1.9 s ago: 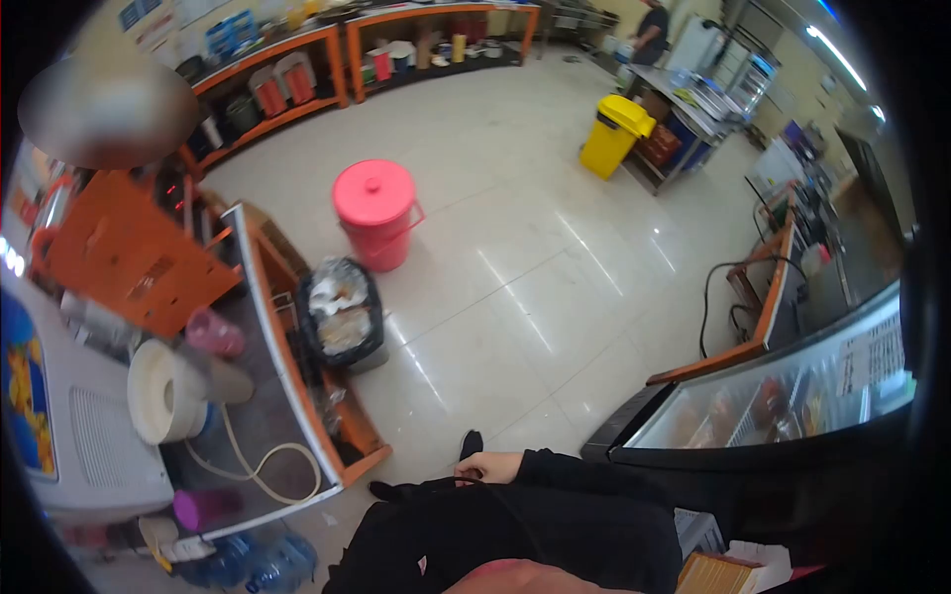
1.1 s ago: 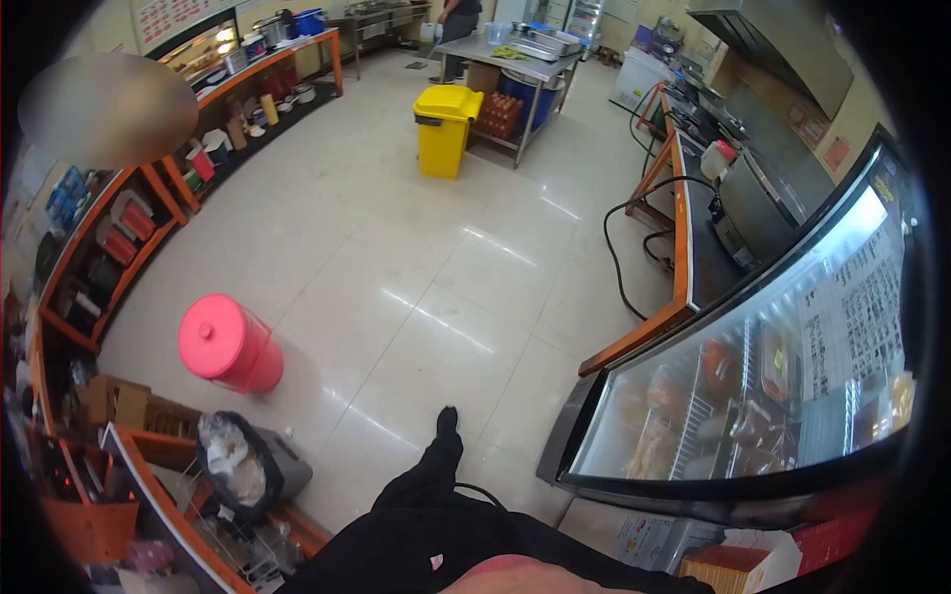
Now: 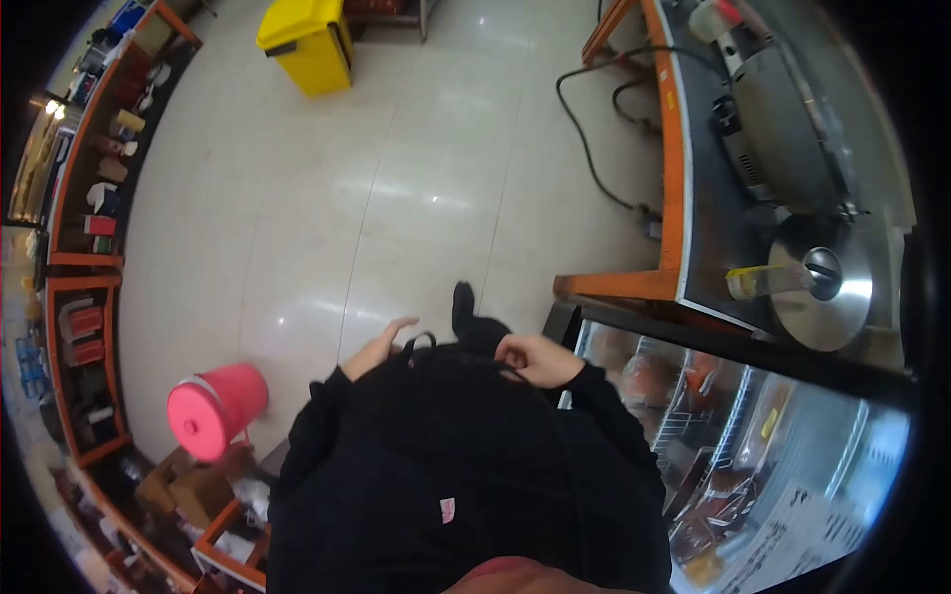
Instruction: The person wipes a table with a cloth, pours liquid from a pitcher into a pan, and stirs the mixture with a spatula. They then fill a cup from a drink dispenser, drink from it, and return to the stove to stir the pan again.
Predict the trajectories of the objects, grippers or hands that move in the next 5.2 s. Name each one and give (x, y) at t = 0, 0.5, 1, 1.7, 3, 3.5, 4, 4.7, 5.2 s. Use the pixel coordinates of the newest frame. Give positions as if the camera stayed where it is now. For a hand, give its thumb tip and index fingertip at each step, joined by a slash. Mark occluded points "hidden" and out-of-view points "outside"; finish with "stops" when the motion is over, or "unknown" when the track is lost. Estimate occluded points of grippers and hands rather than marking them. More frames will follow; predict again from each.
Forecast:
left hand: (409, 365)/(412, 321) (443, 235)/(458, 218) (397, 91)/(404, 100) (435, 50)/(438, 57) outside outside outside stops
right hand: (508, 373)/(505, 363) (539, 256)/(544, 265) (524, 159)/(527, 177) (569, 87)/(572, 97) outside outside outside outside (759, 4)/(761, 6)

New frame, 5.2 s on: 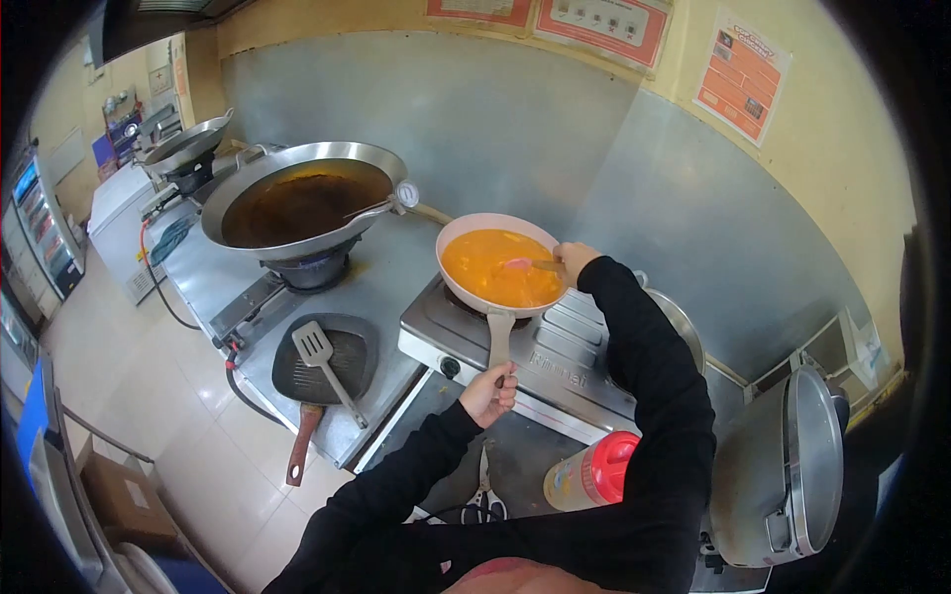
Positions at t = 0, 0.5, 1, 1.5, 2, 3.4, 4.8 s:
pink spatula with wooden handle: (541, 264) (540, 228) (502, 287) (496, 250) (551, 262) (501, 284) (545, 239)
right hand: (560, 268)/(561, 264) (565, 233)/(567, 225) (525, 288)/(527, 283) (496, 248)/(512, 247) (580, 265)/(581, 259) (520, 285)/(523, 272) (561, 240)/(568, 240)

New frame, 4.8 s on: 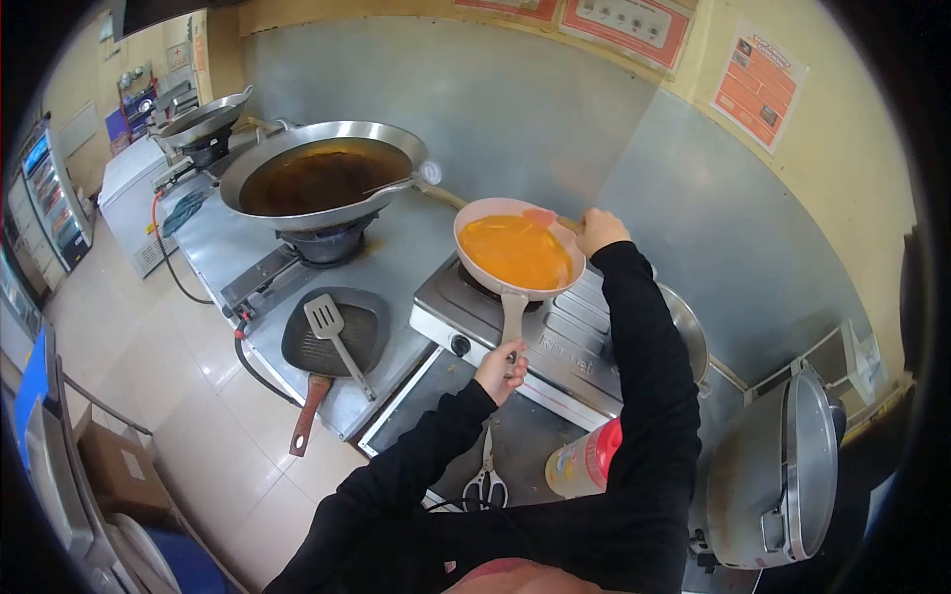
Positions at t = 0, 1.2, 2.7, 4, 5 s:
pink spatula with wooden handle: (563, 221) (538, 265) (560, 263) (530, 229) (575, 253)
right hand: (578, 225)/(585, 225) (558, 270)/(556, 264) (574, 262)/(587, 260) (537, 234)/(545, 228) (580, 251)/(593, 256)

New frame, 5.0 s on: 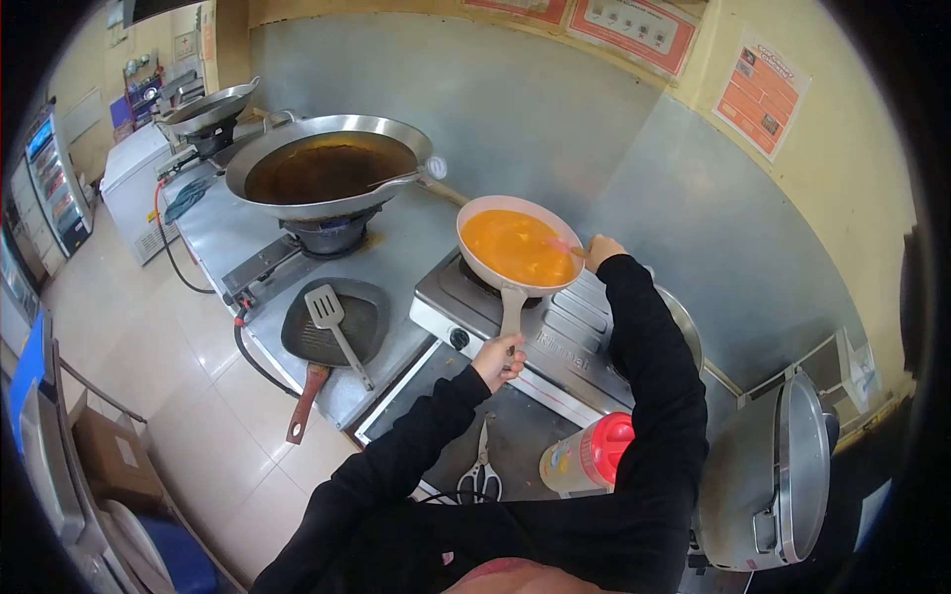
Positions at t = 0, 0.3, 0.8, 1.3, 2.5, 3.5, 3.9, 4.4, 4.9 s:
pink spatula with wooden handle: (575, 251) (571, 267) (561, 256) (526, 238) (549, 237) (560, 264) (529, 259) (515, 225) (560, 230)
right hand: (579, 250)/(593, 254) (588, 258)/(600, 264) (593, 261)/(592, 252) (529, 240)/(541, 228) (561, 239)/(563, 233) (591, 267)/(591, 266) (525, 263)/(546, 257) (510, 226)/(527, 221) (556, 227)/(575, 230)

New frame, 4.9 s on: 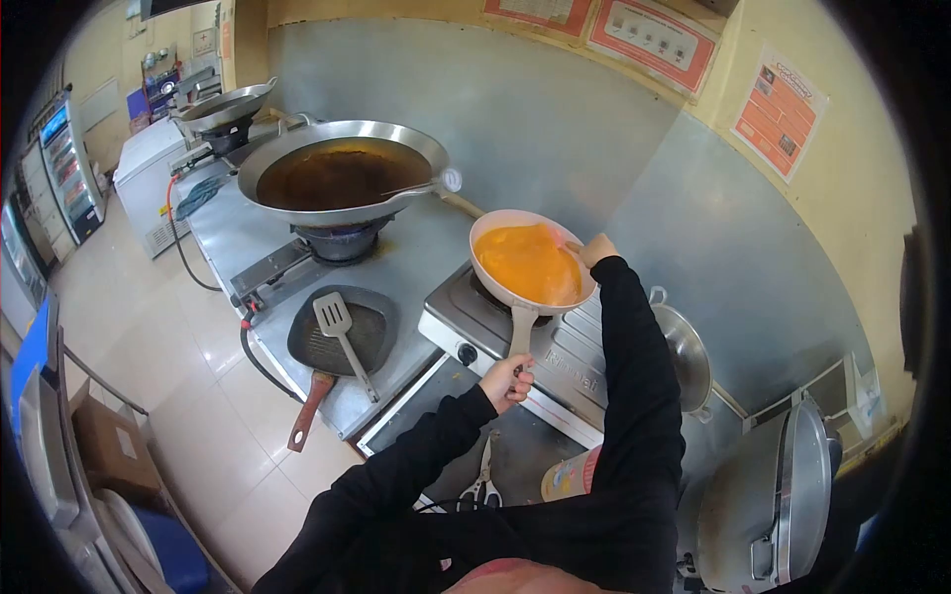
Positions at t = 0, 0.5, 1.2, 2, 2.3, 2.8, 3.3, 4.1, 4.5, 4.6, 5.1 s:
pink spatula with wooden handle: (574, 248) (533, 247) (570, 281) (545, 268) (568, 294) (527, 258) (553, 248) (566, 247) (540, 259) (548, 269) (556, 266)
right hand: (570, 245)/(589, 249) (554, 258)/(549, 245) (578, 282)/(585, 268) (563, 274)/(565, 270) (586, 299)/(585, 290) (551, 265)/(550, 256) (557, 247)/(572, 249) (567, 250)/(576, 249) (563, 271)/(556, 258) (574, 278)/(569, 268) (571, 270)/(574, 265)

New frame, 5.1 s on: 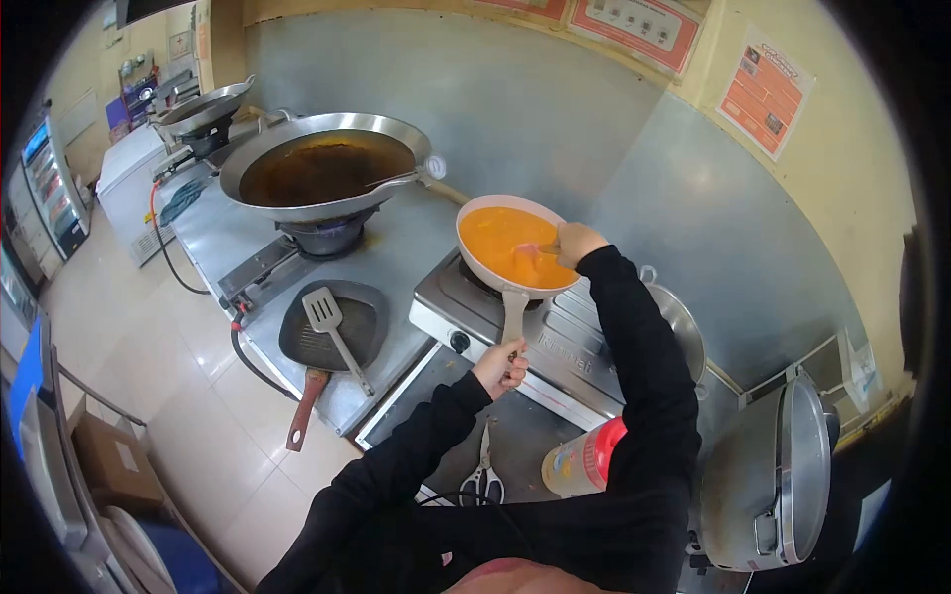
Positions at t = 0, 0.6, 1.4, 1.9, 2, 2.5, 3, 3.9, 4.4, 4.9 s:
pink spatula with wooden handle: (545, 249) (517, 240) (556, 266) (540, 229) (544, 228) (572, 263) (563, 239) (525, 226) (513, 244) (555, 275)
right hand: (560, 253)/(563, 247) (542, 253)/(538, 242) (570, 270)/(574, 265) (547, 229)/(555, 225) (553, 231)/(562, 227) (572, 261)/(598, 257) (589, 248)/(588, 239) (535, 233)/(540, 224) (537, 254)/(533, 243) (582, 276)/(573, 268)

